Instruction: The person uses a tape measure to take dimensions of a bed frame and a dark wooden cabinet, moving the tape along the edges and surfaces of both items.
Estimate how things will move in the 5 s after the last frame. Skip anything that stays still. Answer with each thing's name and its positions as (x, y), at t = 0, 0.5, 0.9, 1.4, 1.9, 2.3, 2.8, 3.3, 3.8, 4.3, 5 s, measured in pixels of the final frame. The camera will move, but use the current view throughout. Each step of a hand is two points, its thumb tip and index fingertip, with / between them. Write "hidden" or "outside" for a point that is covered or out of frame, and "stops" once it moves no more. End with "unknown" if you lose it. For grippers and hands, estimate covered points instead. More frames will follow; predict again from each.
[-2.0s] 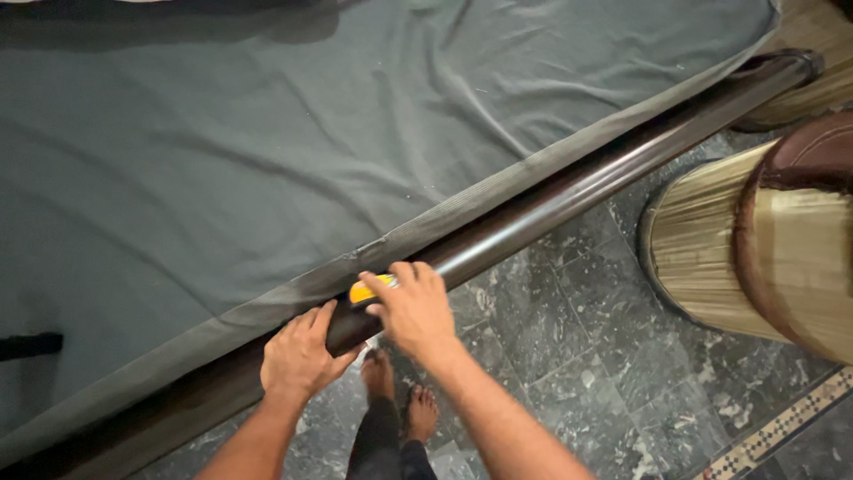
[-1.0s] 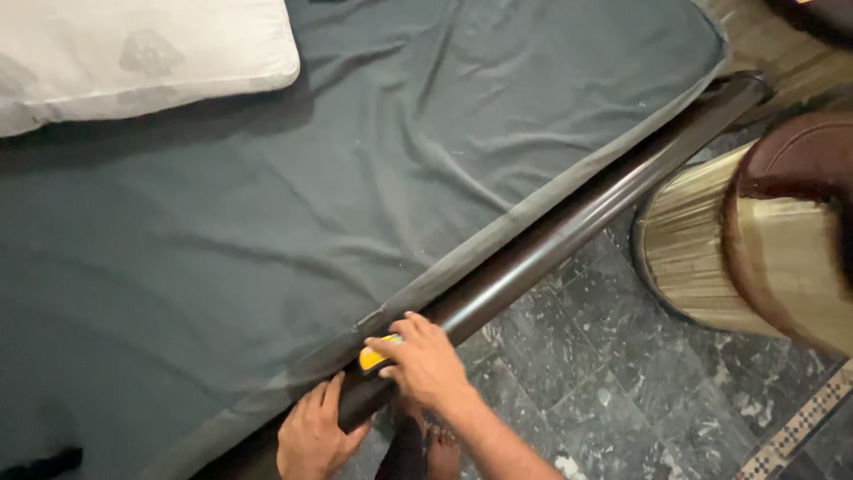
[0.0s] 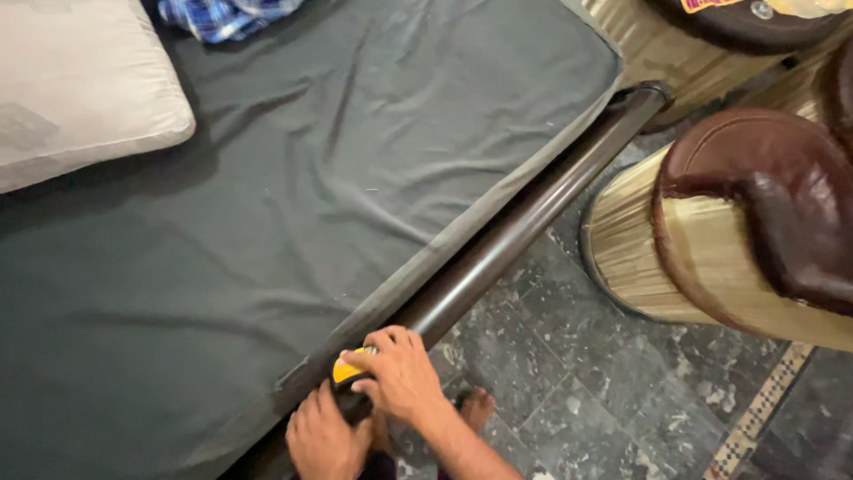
yellow and black polish sponge: (353, 365) (401, 314) (422, 312) (416, 305) (435, 302) (398, 345) (388, 325) (401, 313) (379, 339) (448, 277) (455, 253)
left hand: (369, 417)/(326, 377) (376, 377)/(343, 360) (376, 384)/(346, 362) (360, 395)/(332, 371) (357, 400)/(331, 378) (348, 406)/(322, 386) (354, 403)/(326, 382) (348, 399)/(320, 378) (371, 396)/(324, 357) (453, 301)/(429, 259) (462, 274)/(447, 231)
right hand: (358, 390)/(345, 356) (397, 336)/(396, 301) (419, 334)/(418, 300) (411, 326)/(411, 292) (430, 322)/(430, 287) (397, 369)/(393, 333) (387, 347)/(382, 315) (397, 334)/(395, 301) (393, 359)/(370, 332) (497, 247)/(538, 189) (514, 198)/(567, 168)

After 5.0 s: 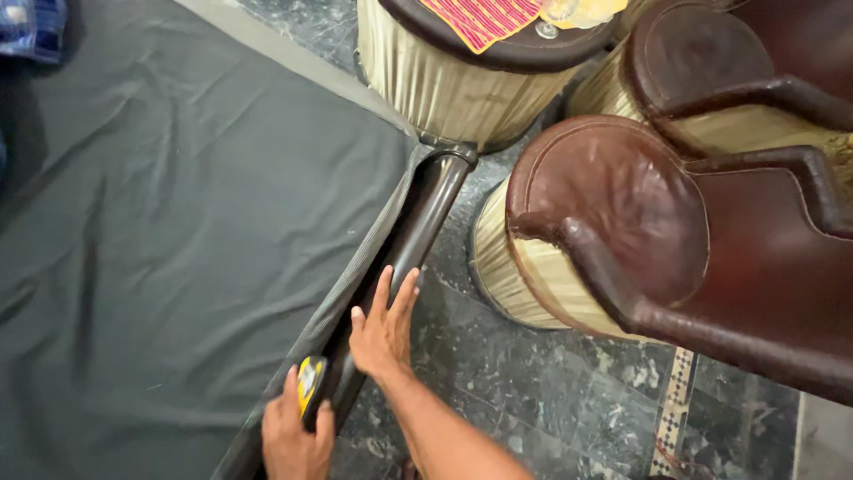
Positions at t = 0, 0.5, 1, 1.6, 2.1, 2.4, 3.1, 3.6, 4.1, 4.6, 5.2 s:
yellow and black polish sponge: (311, 387) (285, 408) (356, 299) (315, 382) (342, 280) (351, 262) (342, 256) (368, 233) (323, 290) (348, 261) (318, 321)
left hand: (325, 405)/(295, 369) (296, 429)/(263, 395) (358, 311)/(341, 280) (318, 388)/(301, 361) (338, 285)/(338, 265) (353, 271)/(352, 248) (348, 267)/(337, 248) (370, 242)/(361, 221) (328, 299)/(316, 275) (355, 269)/(341, 245) (318, 331)/(307, 306)
right hand: (353, 310)/(393, 267) (382, 293)/(420, 285) (386, 296)/(417, 281) (381, 302)/(412, 289) (339, 326)/(374, 314) (321, 325)/(367, 315) (325, 333)/(359, 316) (344, 323)/(375, 312) (330, 335)/(363, 322) (320, 374)/(352, 356) (323, 361)/(358, 345)

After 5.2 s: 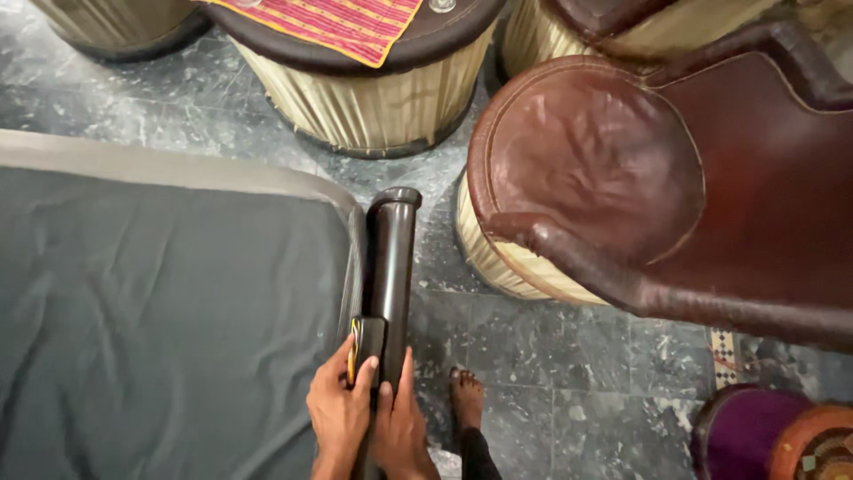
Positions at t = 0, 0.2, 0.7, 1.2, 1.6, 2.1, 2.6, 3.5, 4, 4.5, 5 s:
yellow and black polish sponge: (365, 349) (362, 365) (389, 263) (388, 228) (360, 254) (368, 242) (385, 191) (340, 374) outside outside outside
left hand: (370, 360)/(348, 337) (366, 376)/(345, 353) (379, 274)/(366, 257) (407, 309)/(358, 287) (396, 301)/(354, 284) (398, 300)/(356, 280) (397, 297)/(350, 274) outside outside outside outside
right hand: (386, 386)/(414, 352) (387, 375)/(412, 342) (390, 271)/(413, 248) (394, 227)/(402, 196) (371, 268)/(342, 233) (381, 258)/(354, 223) (389, 212)/(373, 170) (338, 352)/(326, 336) outside outside outside

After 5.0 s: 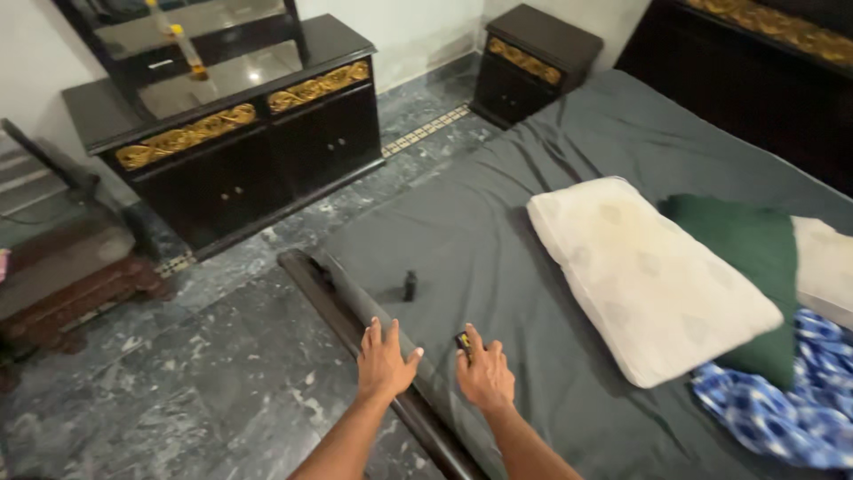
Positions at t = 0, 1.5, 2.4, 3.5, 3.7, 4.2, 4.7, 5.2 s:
yellow and black polish sponge: (465, 344) (379, 239) (375, 215) (367, 206) (364, 207) (373, 209) (363, 210) (330, 207)
small black bottle: (411, 285) (415, 282) (407, 213) (399, 211) (402, 206) (394, 205) (386, 211) (348, 208)
left hand: (420, 351)/(390, 319) (379, 240)/(368, 220) (376, 215)/(370, 203) (366, 192)/(375, 201) (360, 195)/(376, 201) (370, 197)/(385, 202) (360, 197)/(373, 201) (324, 195)/(336, 198)
right hand: (460, 355)/(470, 326) (409, 266)/(410, 252) (390, 192)/(398, 187) (372, 178)/(377, 174) (374, 178)/(379, 173) (369, 181)/(373, 177) (359, 186)/(364, 181) (318, 183)/(323, 180)

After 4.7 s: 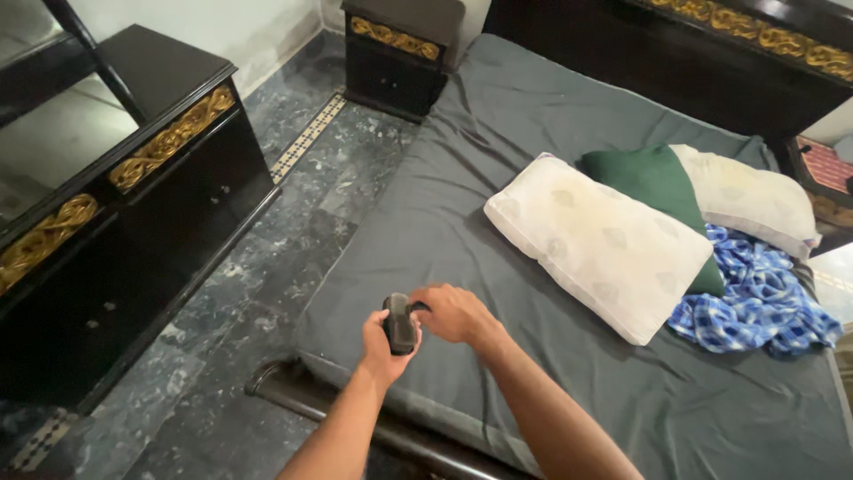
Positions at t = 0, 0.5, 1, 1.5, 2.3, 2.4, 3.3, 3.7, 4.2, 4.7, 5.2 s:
yellow and black polish sponge: (399, 324) (353, 339) (299, 351) (262, 339) (270, 318) (270, 317) (147, 355) (31, 389) outside outside outside
small black bottle: (421, 308) (373, 325) (357, 337) (429, 370) (434, 363) (433, 366) (433, 366) (433, 366) hidden hidden hidden
left hand: (386, 308)/(405, 305) (337, 326)/(355, 322) (280, 340)/(304, 332) (244, 329)/(270, 320) (250, 309)/(275, 301) (250, 308)/(275, 300) (135, 361)/(154, 351) (24, 410)/(41, 402) outside outside outside
right hand: (417, 316)/(411, 302) (357, 339)/(354, 325) (341, 338)/(337, 310) (418, 368)/(426, 357) (426, 365)/(428, 344) (412, 358)/(430, 330) (138, 339)/(133, 354) (30, 372)/(34, 384) outside outside outside

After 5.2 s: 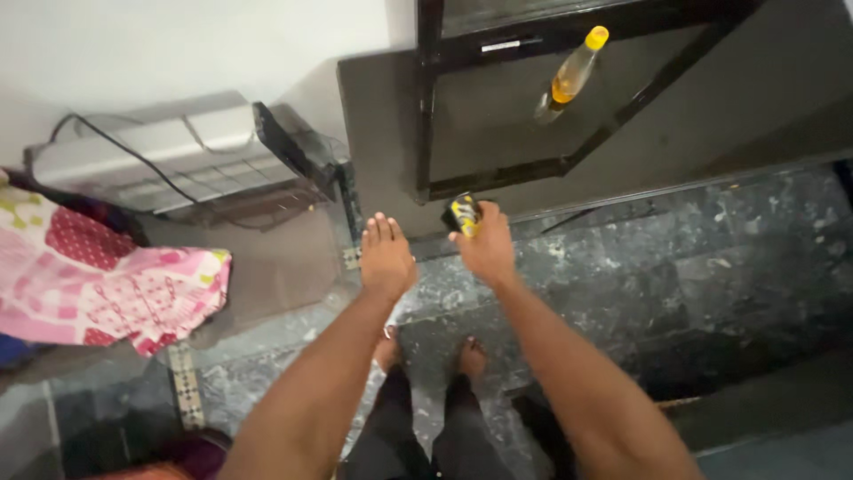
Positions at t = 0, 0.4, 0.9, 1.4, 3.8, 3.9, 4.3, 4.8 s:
yellow and black polish sponge: (464, 216) (435, 222) (463, 216) (422, 210) (435, 252) (422, 255) (460, 264) (445, 256)
left hand: (406, 255)/(386, 218) (397, 245)/(392, 218) (395, 244)/(387, 217) (386, 225)/(378, 194) unknown
right hand: (451, 234)/(480, 201) (431, 240)/(451, 207) (450, 228)/(481, 204) (412, 227)/(435, 191) (438, 255)/(447, 258) (431, 258)/(434, 262) (447, 257)/(465, 268) (440, 253)/(452, 263)

